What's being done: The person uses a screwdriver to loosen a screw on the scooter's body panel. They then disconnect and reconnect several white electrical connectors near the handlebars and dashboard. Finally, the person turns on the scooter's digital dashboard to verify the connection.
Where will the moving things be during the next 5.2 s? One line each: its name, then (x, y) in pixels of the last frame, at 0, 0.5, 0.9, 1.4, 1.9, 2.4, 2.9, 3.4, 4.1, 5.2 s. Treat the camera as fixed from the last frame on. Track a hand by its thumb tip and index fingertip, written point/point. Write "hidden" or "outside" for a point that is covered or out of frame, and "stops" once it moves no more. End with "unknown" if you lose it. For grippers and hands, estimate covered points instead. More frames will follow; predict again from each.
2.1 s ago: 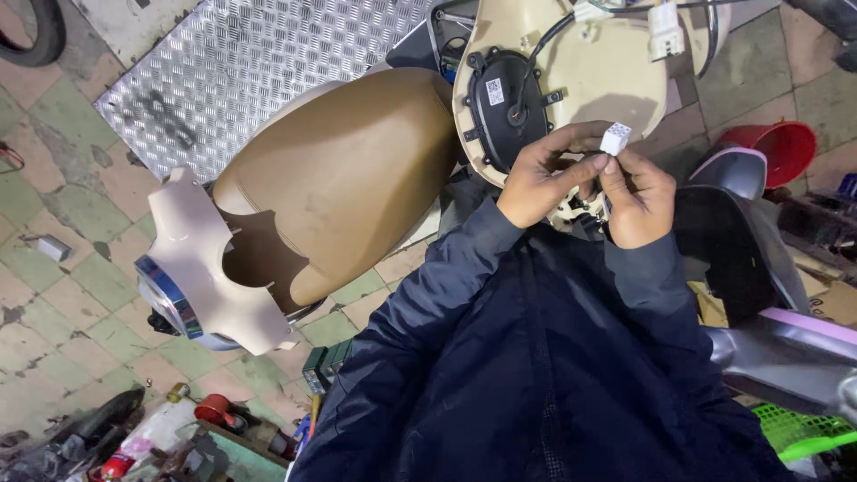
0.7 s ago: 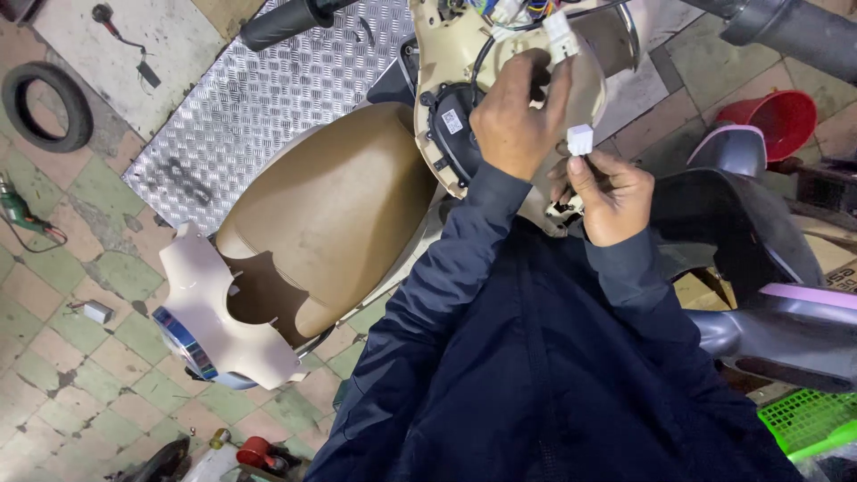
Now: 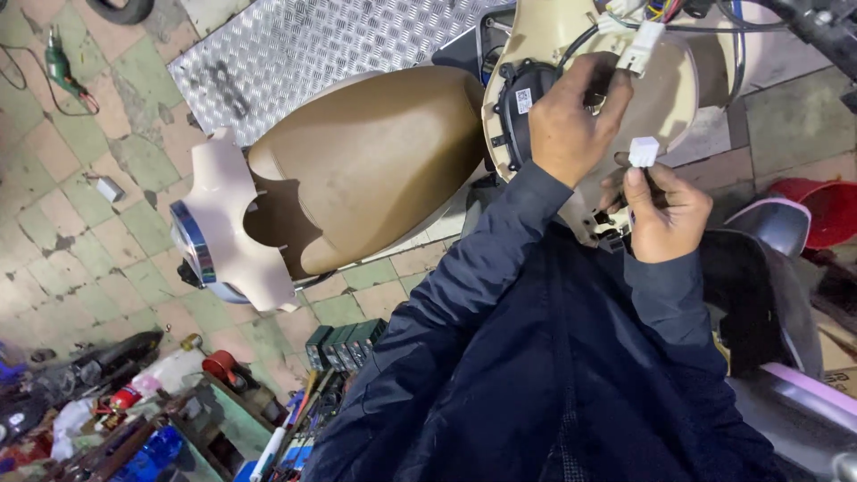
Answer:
small white multi-pin plug: (643, 151) (646, 146) (647, 149) (657, 146) (679, 130) (687, 111) (672, 149) (657, 154) (671, 105) (669, 92)
white socket connector with multicolored wires: (640, 50) (643, 48) (649, 49) (653, 46) (664, 23) (709, 29) (684, 46) (679, 45) (686, 35) (680, 37)
left hand: (621, 76)/(613, 67) (627, 80)/(618, 68) (634, 83)/(625, 78) (636, 79)/(628, 76) (636, 57)/(634, 43) (655, 53)/(658, 13) (670, 47)/(660, 50) (663, 43)/(662, 53) (667, 22)/(658, 39) (665, 22)/(678, 28)
right hand: (629, 167)/(618, 162) (634, 163)/(621, 154) (633, 166)/(620, 161) (642, 164)/(628, 165) (665, 149)/(643, 150) (678, 131)/(651, 140) (670, 159)/(639, 154) (656, 154)/(627, 149) (666, 123)/(642, 124) (664, 110)/(638, 124)

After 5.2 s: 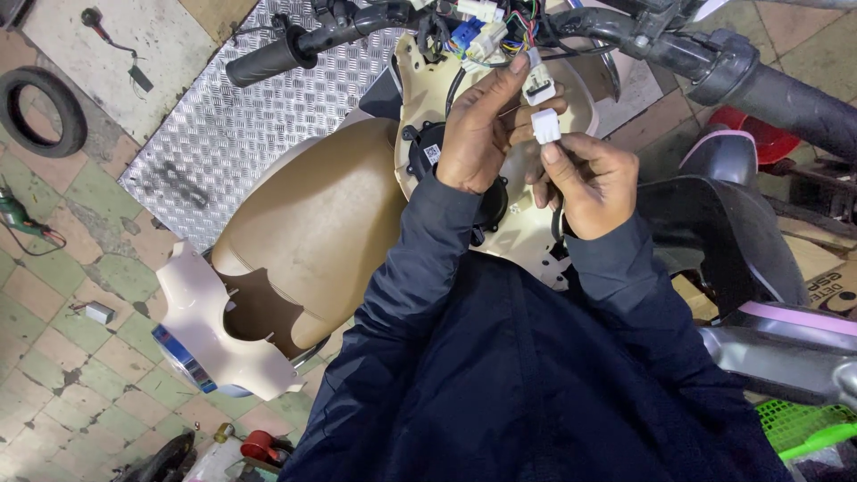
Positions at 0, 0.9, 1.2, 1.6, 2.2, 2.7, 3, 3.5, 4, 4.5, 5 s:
small white multi-pin plug: (545, 127) (549, 137) (548, 141) (548, 127) (541, 119) (547, 115) (546, 114) (537, 110) (525, 109) (523, 108) (533, 111)
left hand: (520, 70)/(536, 66) (526, 78)/(532, 78) (526, 79)/(531, 79) (518, 69)/(533, 84) (519, 74)/(544, 73) (523, 80)/(539, 74) (526, 85)/(540, 70) (516, 89)/(540, 60) (513, 62)/(548, 73) (529, 74)/(542, 61) (523, 75)/(537, 62)
right hand: (545, 146)/(532, 158) (545, 149)/(531, 142) (544, 153)/(533, 149) (543, 148)/(531, 142) (548, 139)/(536, 152) (557, 135)/(543, 146) (553, 131)/(540, 143) (536, 126)/(517, 133) (522, 125)/(507, 137) (521, 117)/(506, 132) (534, 124)/(516, 140)

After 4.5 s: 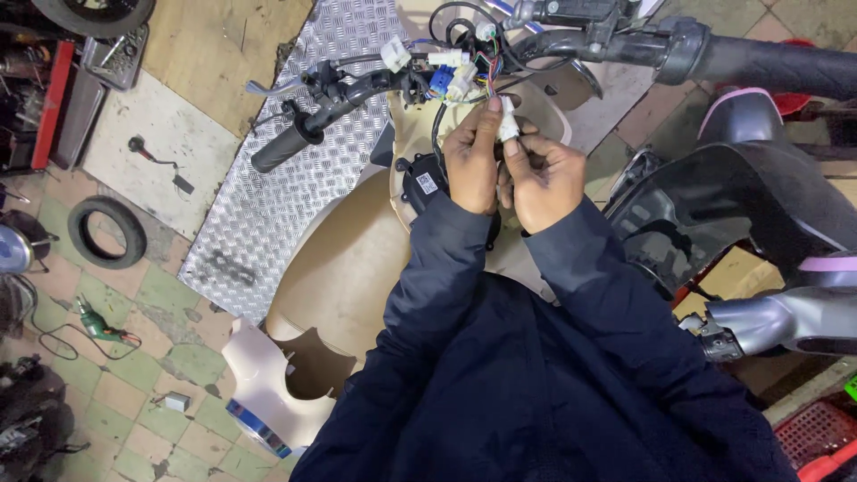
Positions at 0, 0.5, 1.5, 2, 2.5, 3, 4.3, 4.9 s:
small white multi-pin plug: (509, 131) (519, 131) (511, 133) (525, 147) (522, 143) (513, 133) (514, 130) (520, 129)
left hand: (504, 103)/(513, 88) (501, 104)/(511, 89) (497, 112)/(516, 98) (474, 86)/(505, 83) (484, 91)/(516, 97) (491, 98)/(525, 84) (493, 104)/(503, 81) (497, 105)/(510, 91)
right hand: (509, 140)/(499, 155) (522, 142)/(510, 160) (516, 146)/(500, 163) (522, 177)/(505, 198) (527, 164)/(509, 180) (515, 150)/(502, 165) (516, 145)/(505, 160) (516, 143)/(511, 149)

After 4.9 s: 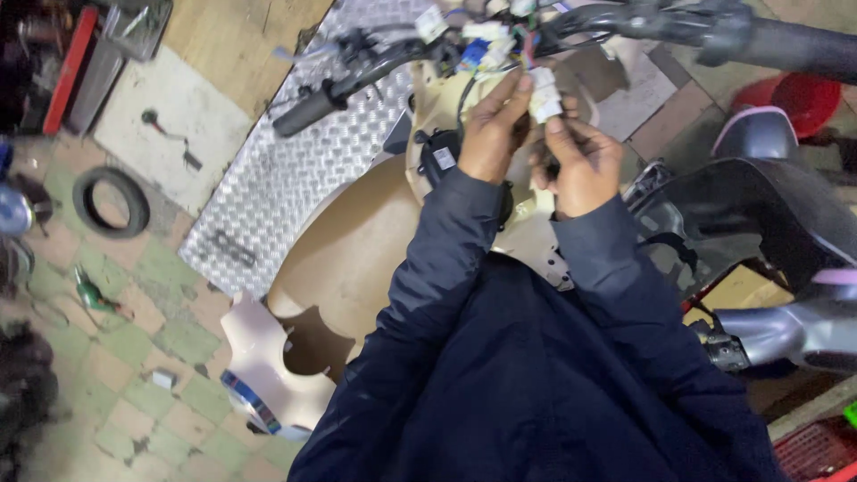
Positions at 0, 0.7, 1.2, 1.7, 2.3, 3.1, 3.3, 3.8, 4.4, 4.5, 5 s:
small white multi-pin plug: (548, 110) (549, 139) (532, 148) (492, 121) (492, 121) hidden hidden hidden hidden hidden hidden
left hand: (528, 82)/(542, 70) (566, 144)/(556, 132) (539, 155)/(526, 145) (498, 206)/(482, 194) (361, 395)/(353, 381) outside outside (97, 441)/(104, 434) (137, 261)/(149, 259) (178, 235)/(187, 235) (226, 187)/(220, 189)
right hand: (545, 122)/(539, 129) (542, 155)/(538, 157) (530, 164)/(526, 160) (527, 216)/(538, 161) (373, 397)/(359, 382) outside outside (86, 447)/(93, 434) (107, 259)/(114, 253) (134, 238)/(138, 232) (159, 202)/(166, 198)

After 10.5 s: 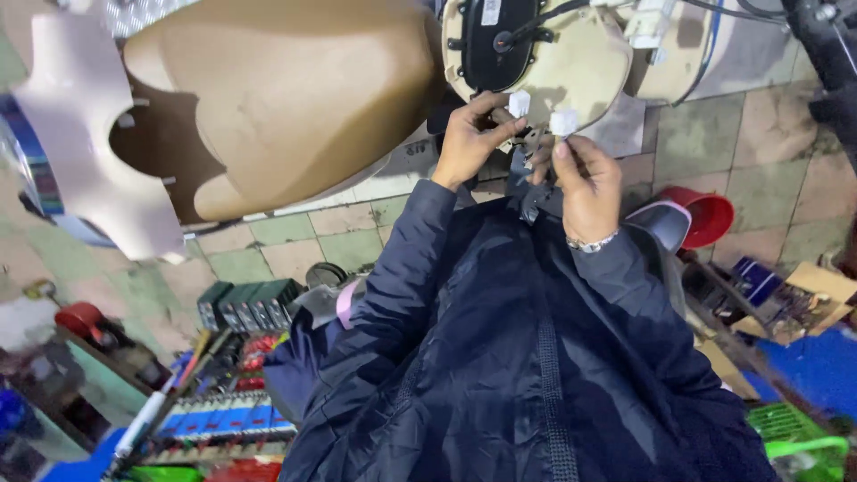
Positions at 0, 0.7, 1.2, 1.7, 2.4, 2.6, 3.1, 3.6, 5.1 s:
small white multi-pin plug: (518, 103) (535, 103) (538, 118) (519, 141) (524, 121) (526, 107) (527, 94) (515, 30) (603, 109)
black switch with cable and white plug: (554, 145) (558, 145) (559, 140) (555, 140) (555, 136) (555, 134) (553, 134) (437, 106) (345, 105)
left hand: (524, 123)/(518, 104) (542, 122)/(521, 120) (528, 126)/(516, 126) (507, 129)/(521, 128) (532, 126)/(528, 110) (533, 126)/(524, 104) (533, 118)/(524, 106) (444, 185)/(448, 174) outside/(633, 32)
right hand: (558, 146)/(545, 147) (566, 139)/(548, 141) (570, 134)/(554, 137) (562, 135)/(546, 139) (555, 137)/(548, 138) (551, 133)/(546, 130) (550, 134)/(544, 129) (448, 112)/(437, 119) (596, 127)/(569, 133)

